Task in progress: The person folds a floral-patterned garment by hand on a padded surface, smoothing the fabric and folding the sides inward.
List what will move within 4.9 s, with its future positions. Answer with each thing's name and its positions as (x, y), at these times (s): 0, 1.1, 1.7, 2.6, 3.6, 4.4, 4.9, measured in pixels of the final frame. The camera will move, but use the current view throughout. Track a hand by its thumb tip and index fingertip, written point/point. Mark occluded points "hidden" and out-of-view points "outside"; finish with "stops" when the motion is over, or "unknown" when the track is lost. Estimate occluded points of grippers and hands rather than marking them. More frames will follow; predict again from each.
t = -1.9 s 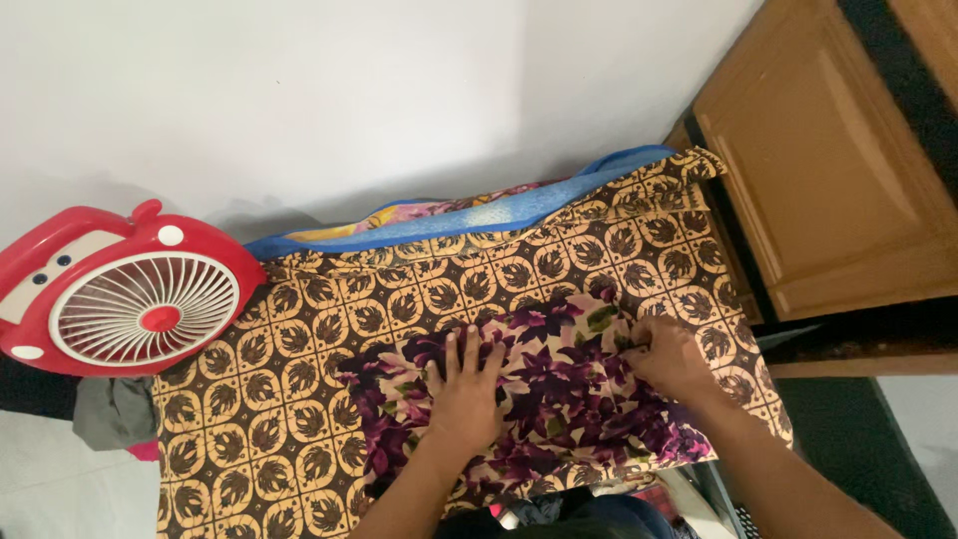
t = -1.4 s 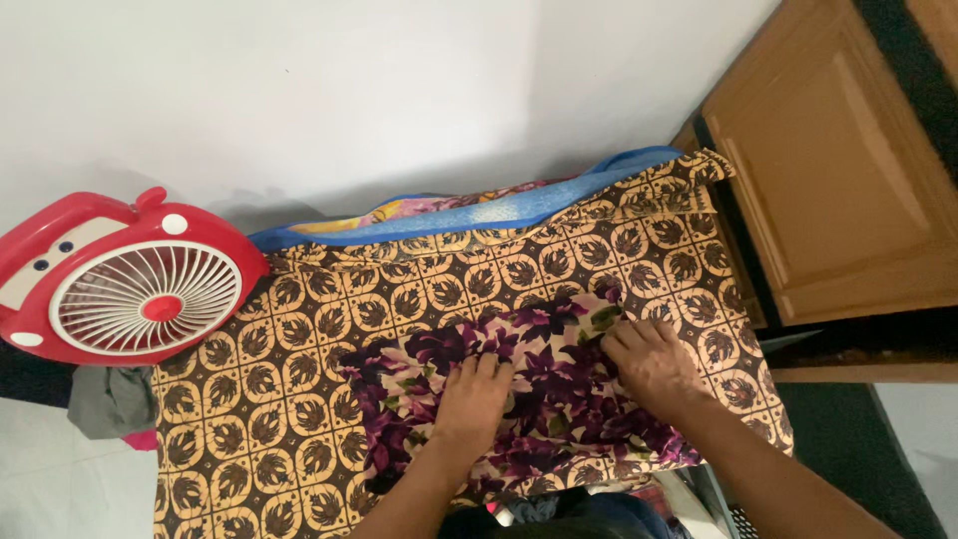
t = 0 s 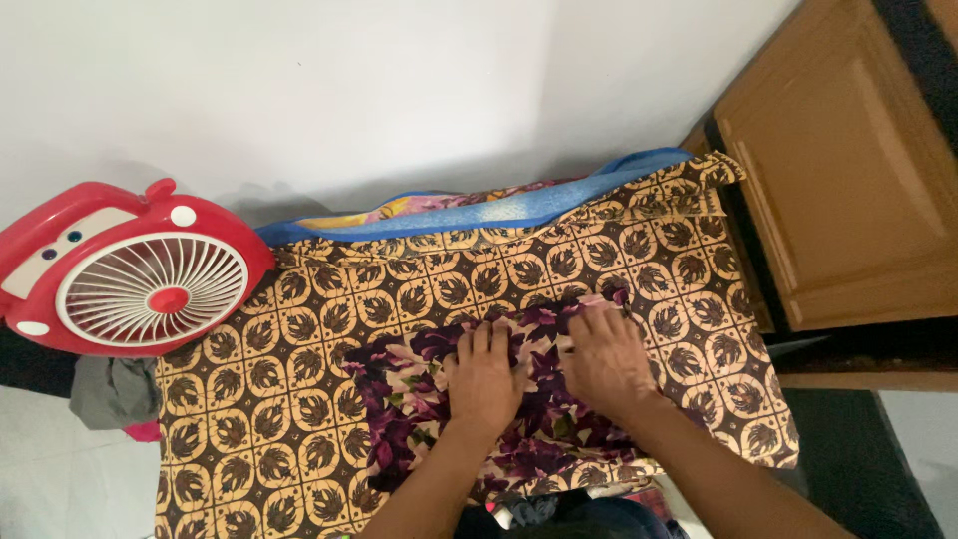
purple floral garment: (539, 401) (527, 396) (524, 391) (520, 389) (518, 384) (517, 383) (508, 388)
left hand: (523, 368)/(499, 328) (444, 412)/(423, 366) (444, 451)/(443, 420) (427, 372)/(427, 364) (419, 358)/(424, 356) (415, 360)/(420, 360) (415, 365)/(420, 364)
right hand: (568, 358)/(584, 330) (600, 358)/(610, 312) (684, 379)/(679, 380) (643, 318)/(653, 322) (530, 391)/(536, 405) (593, 369)/(579, 383) (600, 290)/(602, 298)

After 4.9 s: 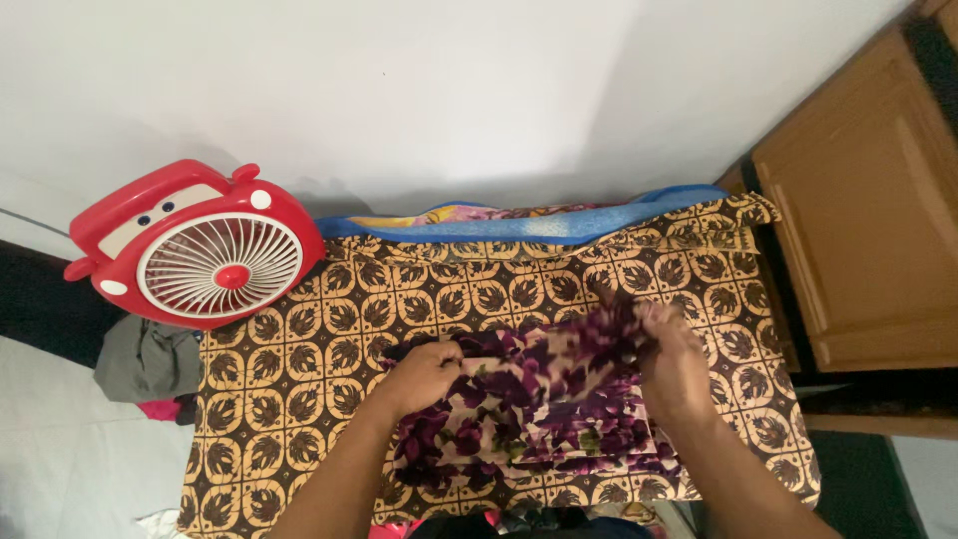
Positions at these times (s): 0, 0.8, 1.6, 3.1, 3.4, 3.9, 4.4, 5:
purple floral garment: (546, 398) (549, 387) (547, 383) (567, 385) (558, 397) stops
left hand: (457, 366)/(459, 366) (443, 357)/(445, 365) (430, 393)/(437, 383) (547, 377)/(524, 355) (517, 407)/(522, 372) (479, 361)/(474, 348) (462, 382)/(465, 360) (461, 355)/(460, 356)
right hand: (649, 314)/(649, 322) (522, 369)/(542, 376) (526, 395)/(539, 392) (670, 294)/(672, 272) (734, 303)/(727, 288) (676, 326)/(671, 324) (619, 363)/(607, 350) (603, 348)/(605, 337)

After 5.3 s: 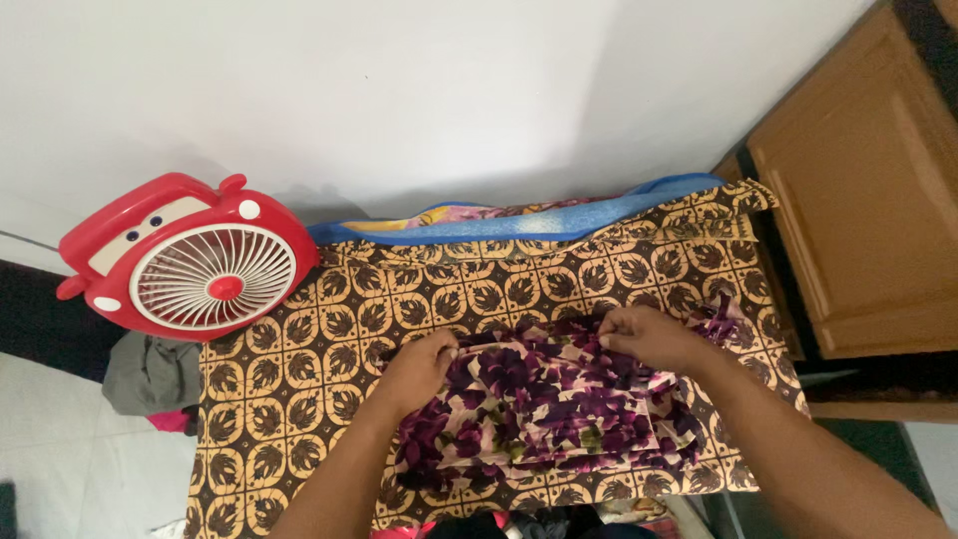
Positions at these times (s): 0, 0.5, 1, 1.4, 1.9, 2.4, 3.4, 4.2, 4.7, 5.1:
purple floral garment: (549, 398) (539, 398) (548, 385) (552, 388) (564, 387) (578, 387) (595, 395) (594, 400) (597, 405) (602, 410)
left hand: (453, 351)/(453, 349) (467, 342)/(460, 343) (494, 338)/(494, 341) (530, 328)/(532, 330) (567, 330)/(564, 319) (599, 324)/(593, 319) (671, 327)/(664, 325) (691, 323)/(693, 318) (716, 343)/(721, 330) (713, 335)/(720, 329)
right hand: (600, 339)/(604, 338) (560, 405)/(557, 362) (553, 434)/(537, 419) (581, 421)/(566, 403) (613, 419)/(606, 398) (666, 421)/(642, 381) (683, 413)/(672, 371) (719, 423)/(706, 383) (746, 388)/(747, 374) (770, 410)/(768, 401)

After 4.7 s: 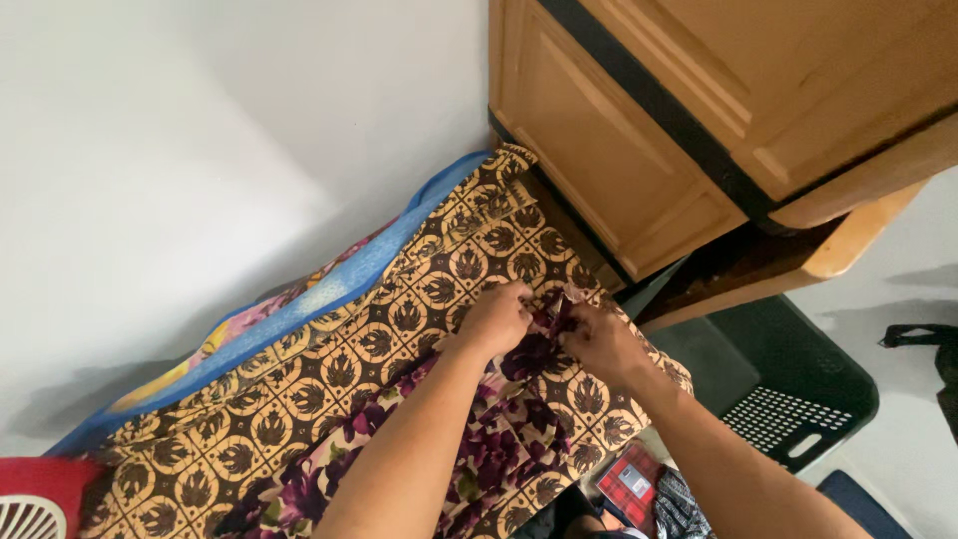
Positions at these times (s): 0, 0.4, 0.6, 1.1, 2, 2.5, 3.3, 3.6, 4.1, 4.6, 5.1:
purple floral garment: (457, 440) (461, 444) (463, 443) (446, 432) (430, 438) (424, 437) (425, 437) (426, 437) (427, 439) stops
left hand: (527, 315)/(529, 298) (521, 310)/(527, 298) (532, 312)/(536, 299) (557, 322)/(547, 320) (535, 301)/(552, 304) (552, 337)/(549, 341) (543, 332)/(536, 305) (553, 347)/(557, 345) (536, 326)/(535, 323) (536, 327)/(543, 333) (568, 343)/(546, 325)
right hand: (567, 342)/(567, 325) (595, 349)/(591, 340) (580, 333)/(590, 316) (578, 332)/(570, 319) (593, 307)/(582, 301) (598, 302)/(594, 302) (589, 322)/(576, 317) (603, 312)/(577, 303) (609, 323)/(578, 314) (612, 319)/(581, 315) (585, 320)/(579, 308)

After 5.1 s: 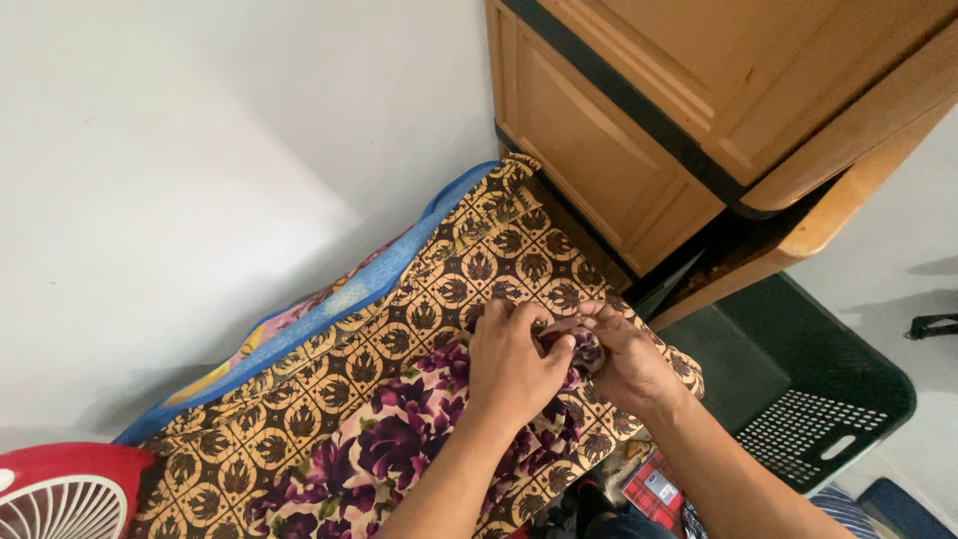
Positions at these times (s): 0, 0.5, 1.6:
left hand: (565, 341)/(544, 324) (534, 325)/(528, 313) (534, 341)/(532, 326)
right hand: (586, 319)/(580, 308) (576, 329)/(575, 314) (553, 355)/(561, 336)

